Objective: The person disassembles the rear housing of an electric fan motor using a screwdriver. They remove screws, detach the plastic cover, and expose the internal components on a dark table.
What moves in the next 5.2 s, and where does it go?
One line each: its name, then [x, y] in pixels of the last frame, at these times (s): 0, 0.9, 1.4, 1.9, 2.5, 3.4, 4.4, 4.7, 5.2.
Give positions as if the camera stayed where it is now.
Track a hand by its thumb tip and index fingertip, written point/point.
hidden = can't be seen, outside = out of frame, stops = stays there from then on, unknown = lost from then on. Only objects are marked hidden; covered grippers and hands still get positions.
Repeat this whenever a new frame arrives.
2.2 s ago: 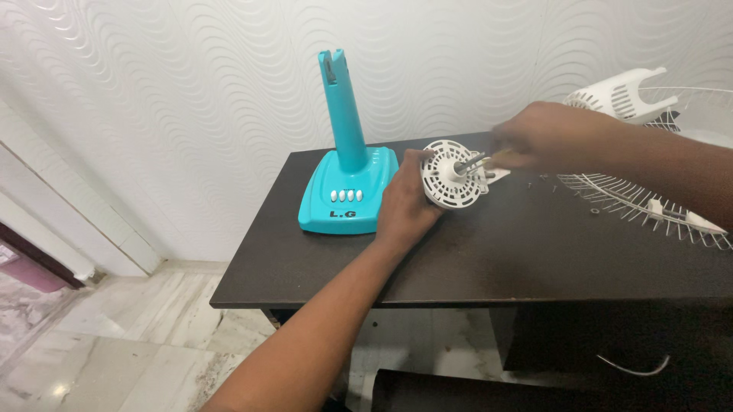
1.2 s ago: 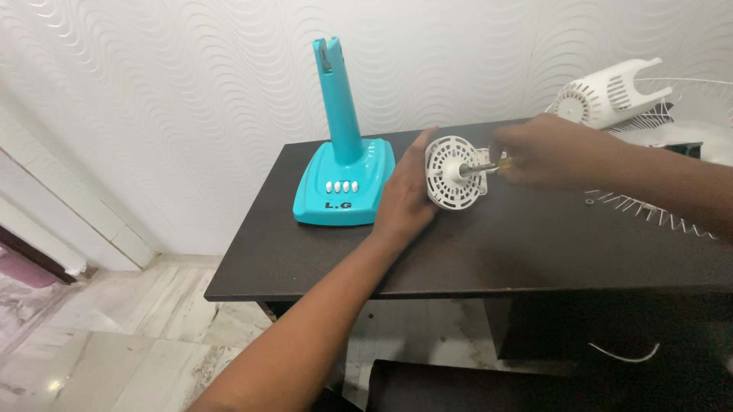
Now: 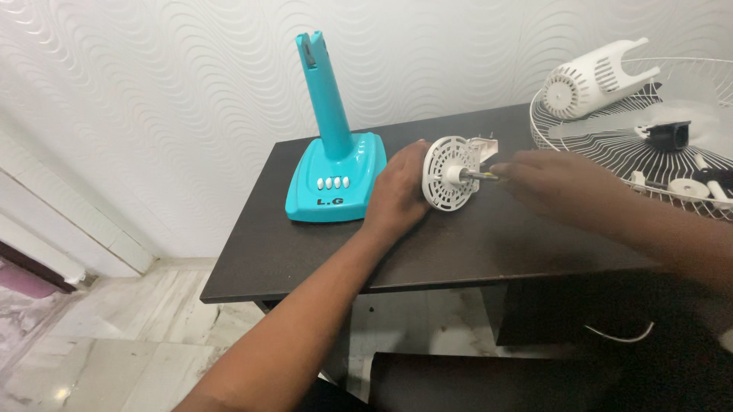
fan motor with round white vented plate: [448, 174] [450, 175] [449, 171] [451, 172] [451, 174] [432, 157] stops
yellow-handled screwdriver: [490, 176] [505, 177] [497, 171] [493, 170] [500, 174] [498, 149] [498, 197] stops
left hand: [441, 188]/[432, 148] [444, 196]/[433, 151] [443, 194]/[427, 146] [445, 194]/[432, 148] [448, 200]/[432, 153] [434, 188]/[410, 148] [426, 185]/[412, 121] stops
right hand: [512, 189]/[508, 178] [506, 186]/[500, 179] [507, 177]/[497, 168] [503, 166]/[506, 186] [508, 189]/[522, 184] [506, 160]/[499, 149] [521, 162]/[517, 156] [532, 167]/[519, 160] [517, 168]/[526, 169]

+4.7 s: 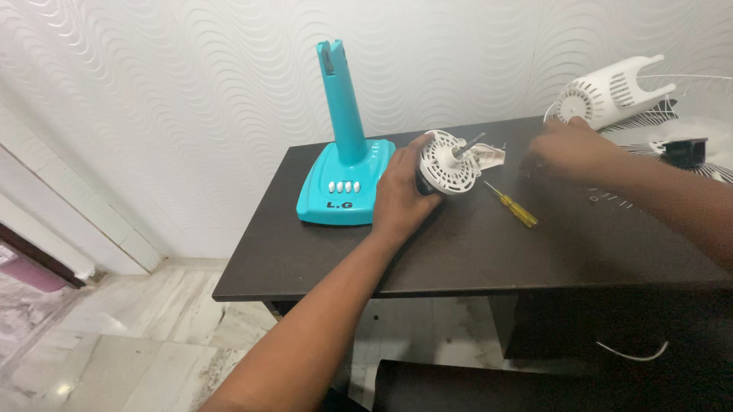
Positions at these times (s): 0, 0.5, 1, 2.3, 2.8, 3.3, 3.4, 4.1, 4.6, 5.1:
fan motor with round white vented plate: [447, 164] [447, 160] [460, 166] [457, 173] [456, 174] [454, 174] [454, 175] [455, 168] [429, 144] [426, 131]
yellow-handled screwdriver: [512, 205] [512, 205] [512, 205] [512, 205] [512, 205] [512, 205] [512, 205] [512, 205] [511, 202] [513, 175]
small metal screw: hidden hidden [513, 154] hidden hidden hidden hidden [447, 165] [417, 144] [414, 132]
left hand: [443, 194]/[430, 133] [443, 190]/[427, 131] [461, 198]/[439, 135] [453, 197]/[437, 124] [452, 196]/[439, 128] [453, 196]/[438, 123] [453, 195]/[438, 123] [452, 194]/[439, 123] [439, 169]/[406, 119] [437, 154]/[403, 113]
right hand: [544, 177]/[531, 169] [529, 177]/[538, 179] [523, 167]/[524, 156] [459, 170]/[456, 151] [453, 170]/[445, 154] [457, 171]/[452, 157] [458, 172]/[452, 159] [451, 170]/[453, 152] [501, 212]/[521, 192] [530, 187]/[531, 180]

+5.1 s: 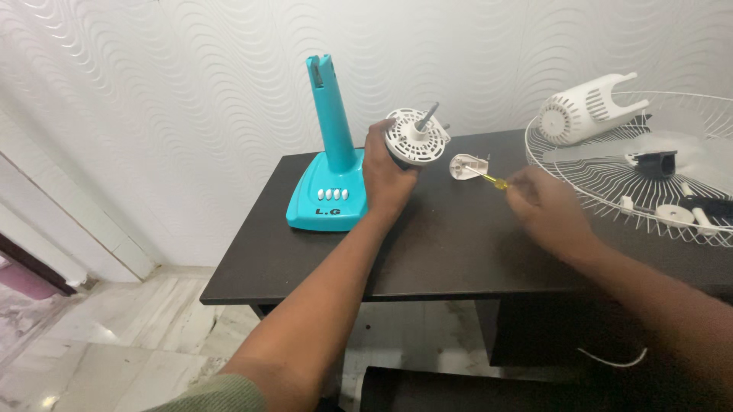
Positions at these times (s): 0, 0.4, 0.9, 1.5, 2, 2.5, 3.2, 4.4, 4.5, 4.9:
fan motor with round white vented plate: [415, 138] [425, 148] [426, 154] stops
yellow-handled screwdriver: [496, 181] [464, 140] [437, 136] [434, 140] [436, 142] [439, 143] stops
small metal screw: [403, 138] [415, 149] [415, 154] [416, 156] [417, 156] [417, 157] hidden hidden hidden hidden
left hand: [425, 160]/[393, 121] [425, 172]/[405, 129] [420, 178]/[407, 136] [421, 181]/[409, 139] stops
right hand: [513, 193]/[514, 187] [474, 149]/[471, 139] [455, 140]/[448, 130] [449, 140]/[448, 133] [453, 141]/[467, 132] [455, 148]/[470, 135] [449, 147]/[477, 144] [445, 151]/[468, 146] [450, 153]/[467, 143] [447, 156]/[469, 148]

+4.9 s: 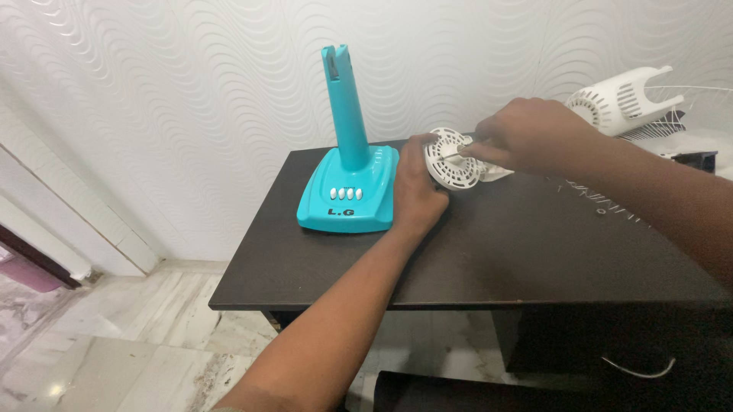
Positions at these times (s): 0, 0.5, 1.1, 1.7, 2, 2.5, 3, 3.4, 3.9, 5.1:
yellow-handled screwdriver: [462, 150] [465, 146] [466, 147] [464, 149] [465, 150] [468, 153] [464, 153] [468, 150] [471, 158] [487, 168]
right hand: [470, 157]/[493, 149] [471, 156]/[482, 146] [468, 161]/[474, 146] [462, 162]/[469, 147] [461, 164]/[463, 154] [470, 167]/[467, 148] [462, 168]/[461, 157] [475, 163]/[467, 145] [475, 168]/[471, 158] [477, 178]/[480, 176]

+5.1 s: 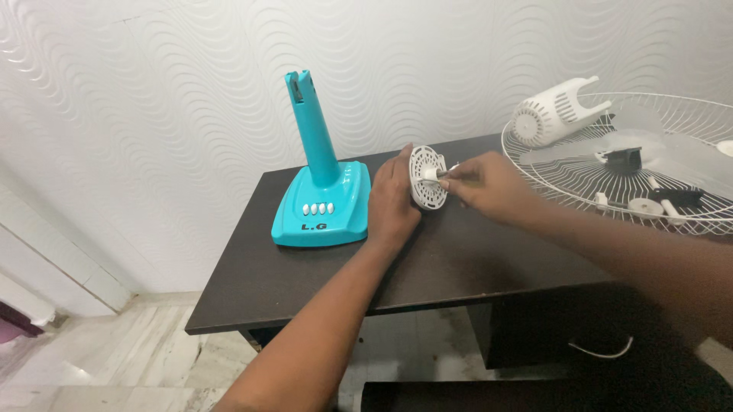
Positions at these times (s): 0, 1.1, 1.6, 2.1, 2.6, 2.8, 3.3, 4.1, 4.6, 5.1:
fan motor with round white vented plate: [426, 179] [408, 157] [413, 157] [408, 157] [409, 159] [413, 160] [425, 160] [432, 166] [423, 160] [419, 158]
yellow-handled screwdriver: [451, 175] [498, 202] [495, 213] stops
left hand: [412, 193]/[409, 143] [425, 181]/[386, 141] [428, 168]/[393, 148] [415, 160]/[389, 156] [422, 164]/[381, 150] [429, 170]/[372, 143] [440, 179]/[380, 134] [421, 173]/[401, 143] [406, 163]/[404, 145] [394, 159]/[411, 158]
right hand: [443, 185]/[446, 183] [489, 222]/[491, 201] [490, 221]/[491, 201] [490, 221]/[493, 201] [491, 222]/[493, 200] [489, 221]/[492, 197] [487, 222]/[493, 189] [467, 191]/[470, 140] [456, 176]/[464, 143] [477, 150]/[462, 145]

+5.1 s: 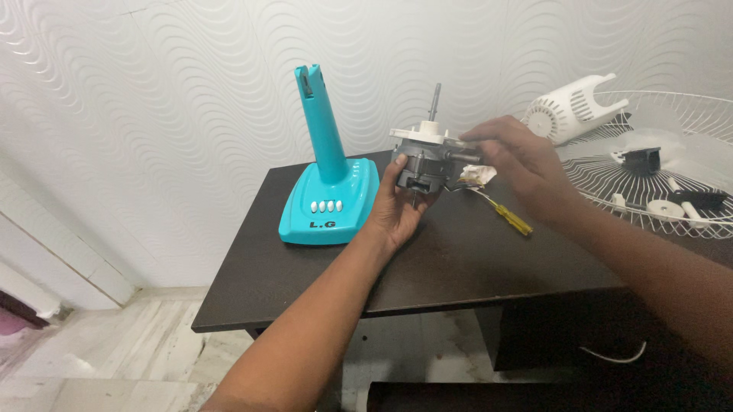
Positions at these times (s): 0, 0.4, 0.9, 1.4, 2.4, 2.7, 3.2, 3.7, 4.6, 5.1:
fan motor with round white vented plate: [426, 157] [399, 153] [402, 162] [409, 166] [434, 167] [433, 172] [439, 177] [431, 175] stops
small white plastic gearbox cover: [478, 175] [481, 176] [481, 179] [496, 156] [490, 196] [490, 196] [490, 196] [501, 205] [508, 208] [505, 211]
left hand: [401, 157]/[418, 157] [373, 154]/[399, 152] [379, 159]/[400, 158] [392, 160]/[407, 160] [455, 184]/[412, 161] [449, 194]/[415, 163] [451, 204]/[428, 139] [437, 202]/[422, 147] [439, 200]/[407, 137] [438, 201]/[409, 137]
right hand: [487, 148]/[471, 143] [484, 180]/[481, 150] [476, 191]/[485, 169] [484, 158]/[505, 152] [459, 198]/[451, 149] [454, 204]/[452, 157] [474, 227]/[470, 176] [492, 229]/[486, 188] [489, 232]/[482, 189] [490, 231]/[482, 196]

